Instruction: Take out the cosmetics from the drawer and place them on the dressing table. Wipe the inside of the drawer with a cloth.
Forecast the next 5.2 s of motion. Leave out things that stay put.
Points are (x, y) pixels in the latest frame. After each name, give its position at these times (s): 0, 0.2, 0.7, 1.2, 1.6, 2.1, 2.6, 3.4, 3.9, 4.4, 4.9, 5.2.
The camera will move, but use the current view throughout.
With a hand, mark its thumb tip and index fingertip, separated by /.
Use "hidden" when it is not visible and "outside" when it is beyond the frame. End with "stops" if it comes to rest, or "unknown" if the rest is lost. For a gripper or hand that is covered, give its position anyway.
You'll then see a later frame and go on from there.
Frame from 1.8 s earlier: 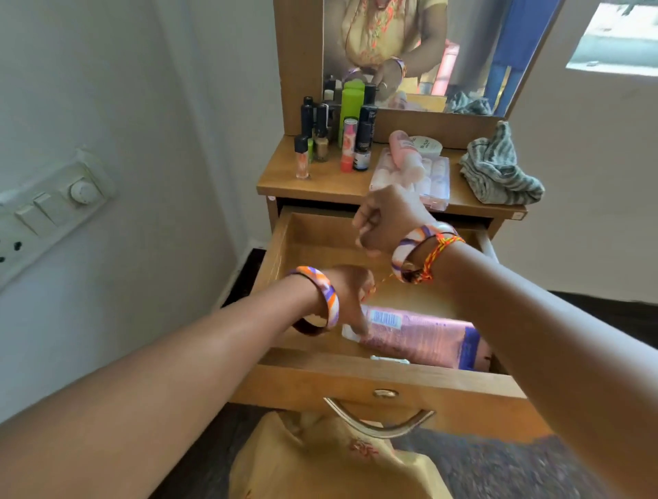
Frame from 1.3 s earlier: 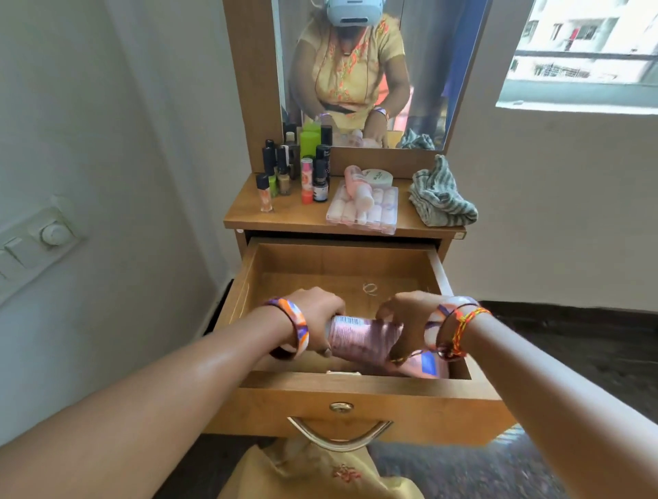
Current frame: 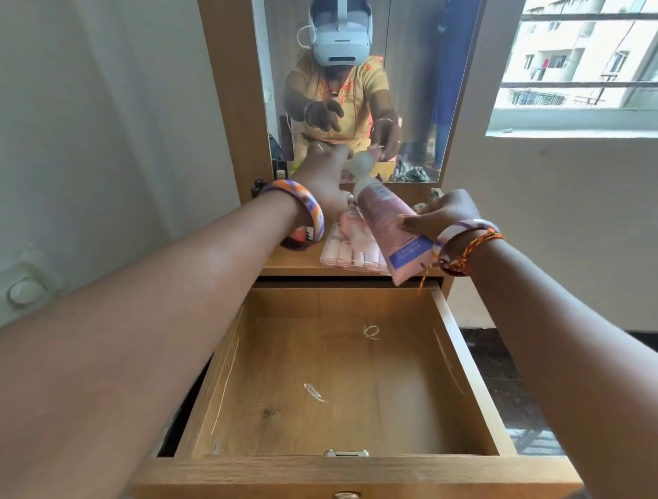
large pink tube with blue band: (392, 228) (390, 229) (380, 217) (387, 219) (381, 202) (380, 222) stops
striped cloth: (433, 199) (433, 199) (433, 199) (433, 199) (437, 230) (456, 262) (491, 325) (390, 381) (332, 350) (322, 373) (262, 371) (222, 407)
left hand: (352, 192)/(351, 146) (371, 240)/(360, 191) (362, 255)/(361, 227) (381, 249)/(376, 194) (406, 254)/(412, 211) (418, 232)/(411, 206) (373, 406)/(321, 441) (229, 303)/(233, 310) (246, 288)/(231, 318) (239, 299)/(231, 322) (243, 293)/(241, 319) (242, 287)/(245, 315)
right hand: (406, 223)/(416, 223) (402, 229)/(410, 229) (387, 220)/(393, 221) (410, 196)/(411, 189) (420, 241)/(431, 224) unknown

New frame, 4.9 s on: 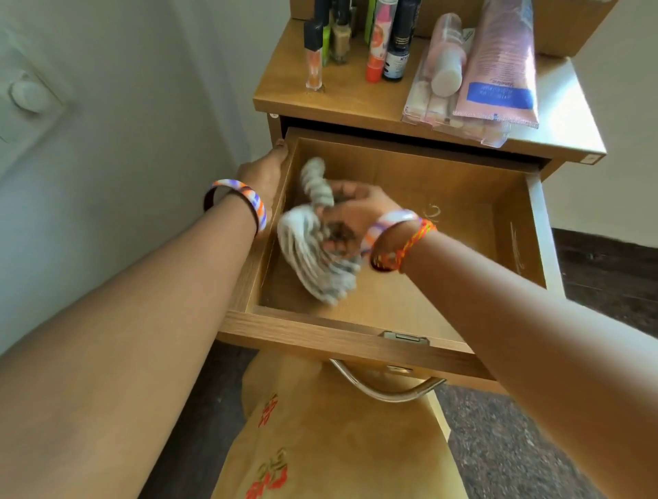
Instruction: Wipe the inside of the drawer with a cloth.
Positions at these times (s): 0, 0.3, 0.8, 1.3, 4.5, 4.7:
striped cloth: (319, 239) (275, 269) (281, 265) (333, 240) (549, 291) (490, 337)
left hand: (290, 143)/(282, 174) (292, 133)/(289, 170) (291, 134)/(288, 172) (283, 141)/(269, 173) (377, 229)/(364, 221) (357, 199)/(345, 181)
right hand: (309, 212)/(304, 196) (284, 281)/(275, 258) (278, 243)/(292, 244) (310, 195)/(308, 192) (476, 322)/(482, 323) (482, 311)/(497, 321)

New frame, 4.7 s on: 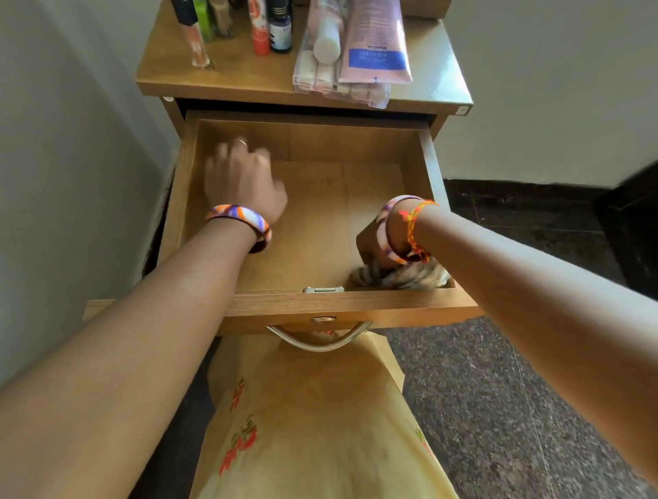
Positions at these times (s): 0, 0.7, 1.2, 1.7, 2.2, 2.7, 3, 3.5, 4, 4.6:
striped cloth: (403, 276) (394, 275) (280, 214) (285, 228) (264, 240) (259, 221) (276, 207) (235, 216) (249, 254) (377, 239)
left hand: (269, 173)/(256, 158) (197, 145)/(177, 160) (196, 143)/(181, 163) (196, 143)/(181, 163) (195, 141)/(185, 163) (192, 143)/(182, 162) (192, 146)/(185, 166) (190, 145)/(182, 161) (176, 143)/(170, 162) (191, 149)/(179, 165)
right hand: (396, 256)/(407, 261) (360, 262)/(349, 264) (268, 170)/(261, 188) (289, 216)/(298, 171) (256, 234)/(246, 229) (235, 189)/(235, 181) (255, 184)/(248, 178) (221, 180)/(223, 182) (226, 233)/(215, 229) (352, 228)/(354, 225)

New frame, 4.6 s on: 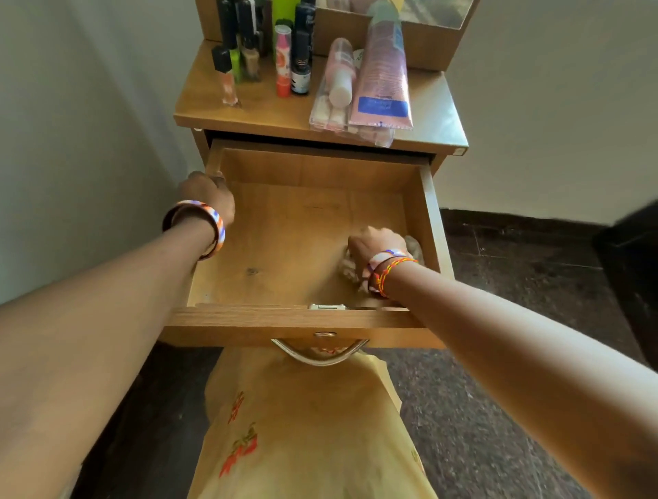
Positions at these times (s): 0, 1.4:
striped cloth: (378, 263) (213, 176)
left hand: (215, 173)/(202, 187) (188, 137)/(222, 190)
right hand: (355, 252)/(358, 249) (207, 155)/(212, 154)

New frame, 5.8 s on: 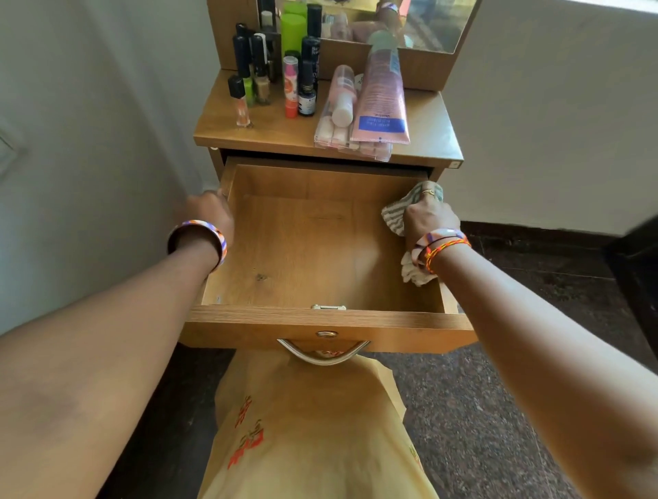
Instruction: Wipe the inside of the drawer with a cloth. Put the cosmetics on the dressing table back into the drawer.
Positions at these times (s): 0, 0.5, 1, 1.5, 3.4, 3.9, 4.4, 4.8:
striped cloth: (411, 226) (413, 297) (371, 239) (349, 206) (482, 79) (432, 105) (430, 102) (429, 100)
left hand: (218, 188)/(208, 207) (216, 188)/(209, 204) (302, 173)/(289, 210) (380, 201)/(366, 181) (492, 106)/(483, 107) (427, 77)/(423, 88) (236, 9)/outside (243, 51)/(238, 39)
right hand: (406, 245)/(414, 240) (403, 269)/(398, 263) (358, 198)/(343, 194) (390, 183)/(385, 173) (484, 95)/(493, 92) (446, 100)/(452, 100) outside (255, 40)/(251, 32)

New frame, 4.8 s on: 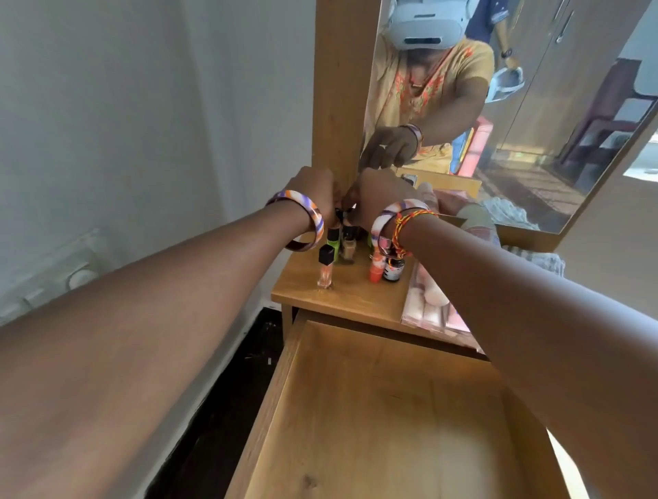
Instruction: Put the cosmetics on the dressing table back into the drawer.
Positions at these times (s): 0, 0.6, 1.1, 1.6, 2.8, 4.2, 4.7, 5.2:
green nail polish bottle: (333, 237) (337, 236) (306, 362) (311, 354) (309, 352) (309, 352) (309, 352) hidden
beige nail polish bottle: (349, 241) (364, 251) (343, 367) (325, 357) stops
yellow nail polish bottle: (338, 212) (338, 212) (338, 212) (338, 212) (336, 228) (307, 378) (304, 383) (303, 383)
dark nail polish with white cap: (353, 221) (353, 221) (353, 221) (353, 221) (349, 229) (335, 372) (322, 377) (319, 376)
left hand: (336, 218)/(333, 207) (345, 195)/(355, 179) (309, 348)/(316, 330) (315, 316)/(322, 325) (336, 194)/(337, 191) (314, 358)/(314, 347) (304, 350)/(311, 338) (298, 345)/(308, 333)
right hand: (350, 211)/(346, 203) (372, 206)/(369, 188) (354, 333)/(351, 328) (340, 330)/(336, 330) (352, 203)/(356, 196) (344, 368)/(338, 348) (331, 374)/(328, 351) (325, 372)/(326, 348)

